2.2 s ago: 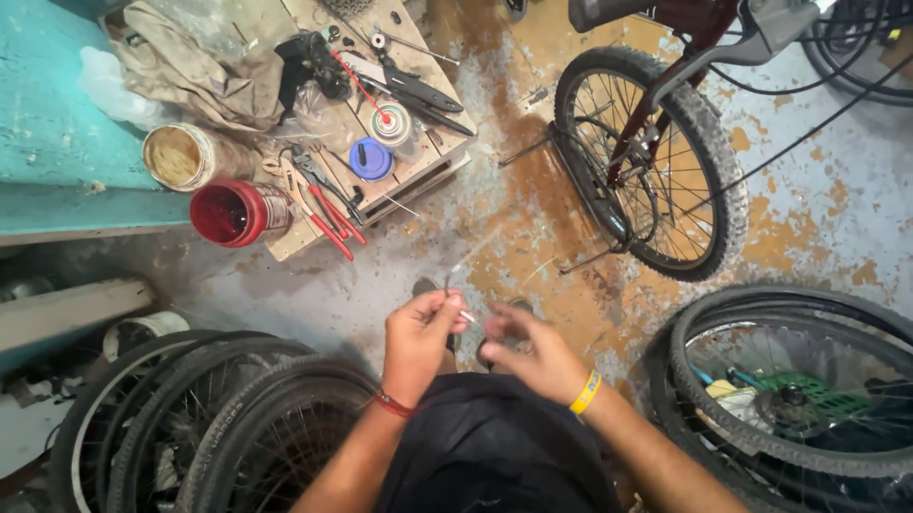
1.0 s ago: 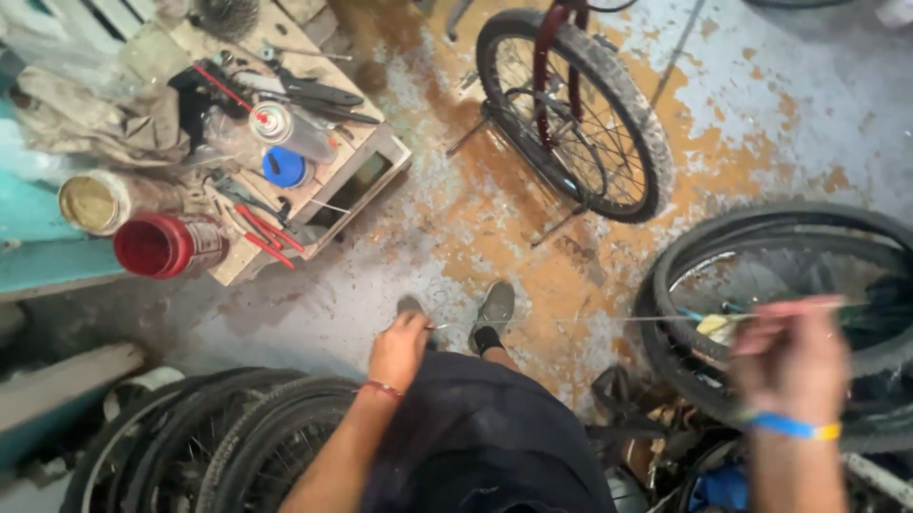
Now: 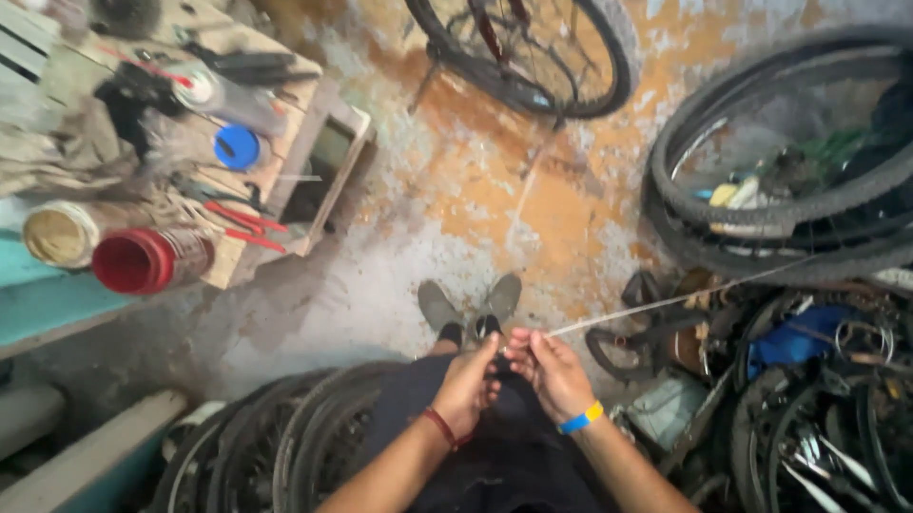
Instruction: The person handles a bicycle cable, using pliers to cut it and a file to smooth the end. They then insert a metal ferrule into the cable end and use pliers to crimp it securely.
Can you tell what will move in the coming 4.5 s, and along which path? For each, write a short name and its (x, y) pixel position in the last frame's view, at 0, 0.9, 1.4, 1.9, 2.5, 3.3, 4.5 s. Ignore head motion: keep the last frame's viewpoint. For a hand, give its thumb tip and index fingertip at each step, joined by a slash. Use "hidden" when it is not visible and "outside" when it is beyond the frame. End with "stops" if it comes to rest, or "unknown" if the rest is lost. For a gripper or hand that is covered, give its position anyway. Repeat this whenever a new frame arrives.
thin steel bicycle cable: (613, 316) (485, 231) (509, 275) (523, 237) (547, 226) (524, 174) (553, 162)
curved metal cable guide tube: (501, 349) (466, 268) (472, 206) (491, 135) (494, 130) (504, 131) (505, 110)
left hand: (501, 336)/(495, 353) (480, 282)/(491, 294) (475, 219)/(483, 242) (489, 149)/(501, 171) (496, 147)/(510, 155) (502, 144)/(513, 153) (505, 116)/(516, 117)
right hand: (536, 335)/(516, 334) (562, 304)/(574, 297) (550, 331)/(544, 328) (569, 343)/(563, 339) (608, 341)/(600, 321) (539, 182)/(536, 179) (575, 184)/(569, 183)

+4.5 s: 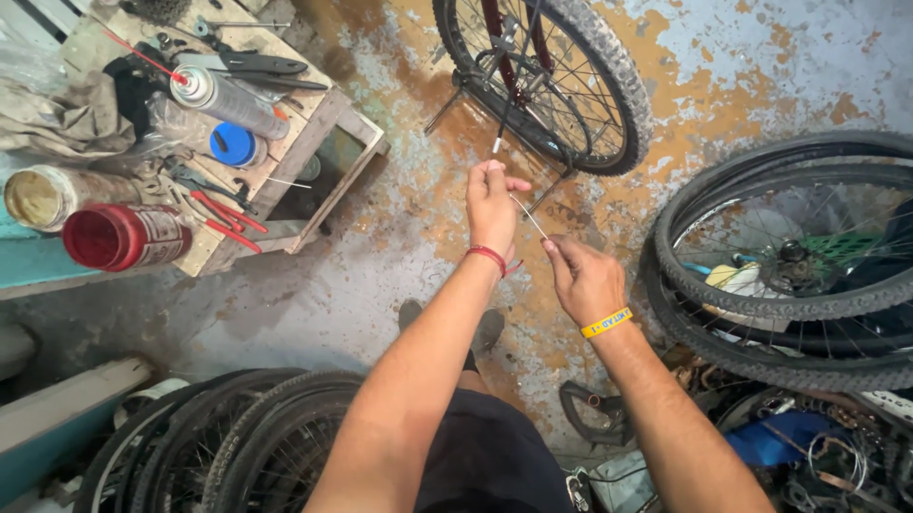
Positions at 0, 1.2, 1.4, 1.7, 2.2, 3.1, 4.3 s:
thin steel bicycle cable: (532, 221) (447, 204) (440, 200) (444, 223) (466, 264) (435, 311) (483, 390)
black rubber cable boot: (221, 141) (193, 132) (198, 133) (252, 190) (388, 332) (465, 358) (563, 441)
left hand: (492, 167)/(504, 169) (236, 152)/(228, 146) (240, 154)/(235, 145) (294, 208)/(297, 203) (415, 344)/(406, 304) (428, 374)/(445, 381) (436, 366)/(417, 376)
right hand: (549, 248)/(545, 245) (433, 268)/(437, 250) (424, 261)/(428, 248) (423, 274)/(424, 258) (430, 311)/(431, 305) (477, 347)/(471, 327) (537, 414)/(541, 404)

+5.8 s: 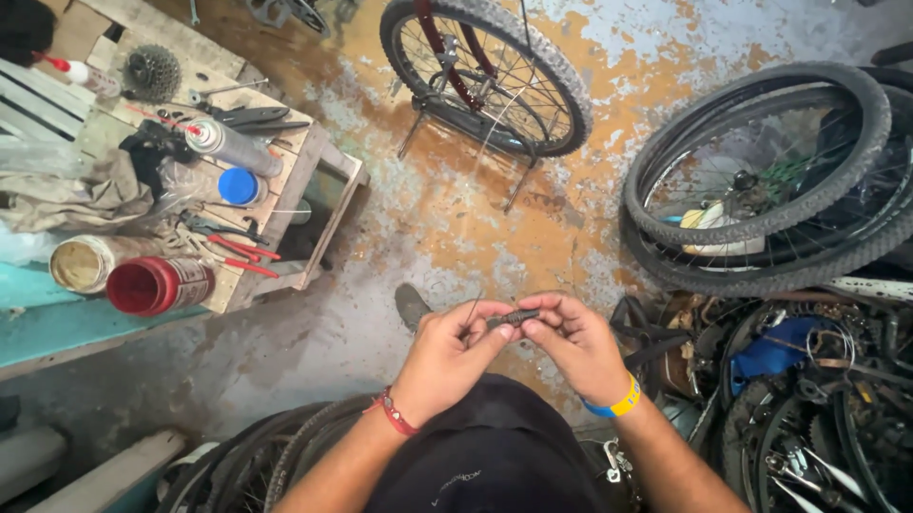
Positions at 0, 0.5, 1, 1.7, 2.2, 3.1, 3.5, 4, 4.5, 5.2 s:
thin steel bicycle cable: (478, 296) (403, 217) (438, 218) (453, 244) (437, 237) (332, 148) (325, 175) (421, 111) (579, 179) (587, 151)
left hand: (505, 331)/(510, 317) (502, 324)/(503, 309) (507, 322)/(506, 310) (504, 318)/(510, 315) (495, 309)/(506, 305) (291, 297)/(324, 299) (298, 282)/(326, 287) (492, 153)/(511, 149) (502, 137)/(500, 129) (494, 89)/(488, 98)
right hand: (522, 330)/(519, 303) (523, 318)/(513, 299) (517, 323)/(513, 305) (519, 329)/(513, 316) (519, 325)/(515, 307) (259, 225)/(262, 228) (278, 238)/(285, 253) (527, 225)/(513, 221) (818, 42)/(800, 45) outside

